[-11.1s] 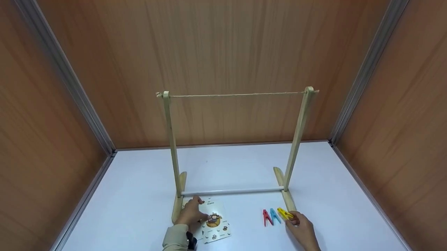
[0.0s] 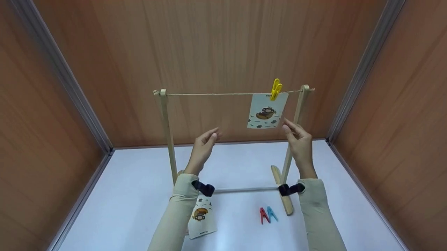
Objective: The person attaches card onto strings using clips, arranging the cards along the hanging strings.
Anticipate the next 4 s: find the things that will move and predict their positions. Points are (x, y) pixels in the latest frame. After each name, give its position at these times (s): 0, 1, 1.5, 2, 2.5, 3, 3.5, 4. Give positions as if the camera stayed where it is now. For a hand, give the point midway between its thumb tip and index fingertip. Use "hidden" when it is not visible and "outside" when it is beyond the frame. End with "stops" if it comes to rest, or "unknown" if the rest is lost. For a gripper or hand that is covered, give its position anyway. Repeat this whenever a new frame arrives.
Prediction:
left hand: (214, 131) (198, 172) (194, 185) (192, 193) (190, 197) (191, 201) (190, 205) (190, 206)
right hand: (282, 123) (275, 167) (274, 182) (274, 194) (274, 203) (273, 208) (270, 214) (268, 215)

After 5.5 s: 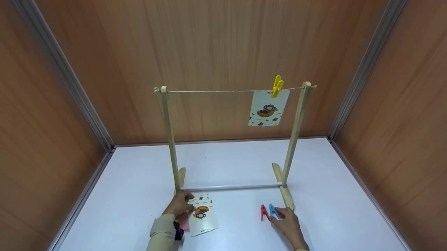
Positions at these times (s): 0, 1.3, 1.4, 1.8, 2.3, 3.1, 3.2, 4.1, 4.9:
white monkey picture card: (202, 213) (203, 215) (204, 216) (205, 215) (206, 212) (214, 197) (216, 193) (229, 161) (235, 135)
blue clothespin: (274, 211) (274, 212) (274, 212) (273, 211) (274, 209) (271, 197) (271, 195) (260, 162) (257, 128)
left hand: (191, 204) (191, 205) (192, 205) (194, 203) (196, 196) (201, 181) (202, 178) (213, 148) (218, 121)
right hand: (269, 214) (270, 215) (270, 214) (272, 211) (273, 208) (271, 194) (271, 192) (260, 159) (259, 124)

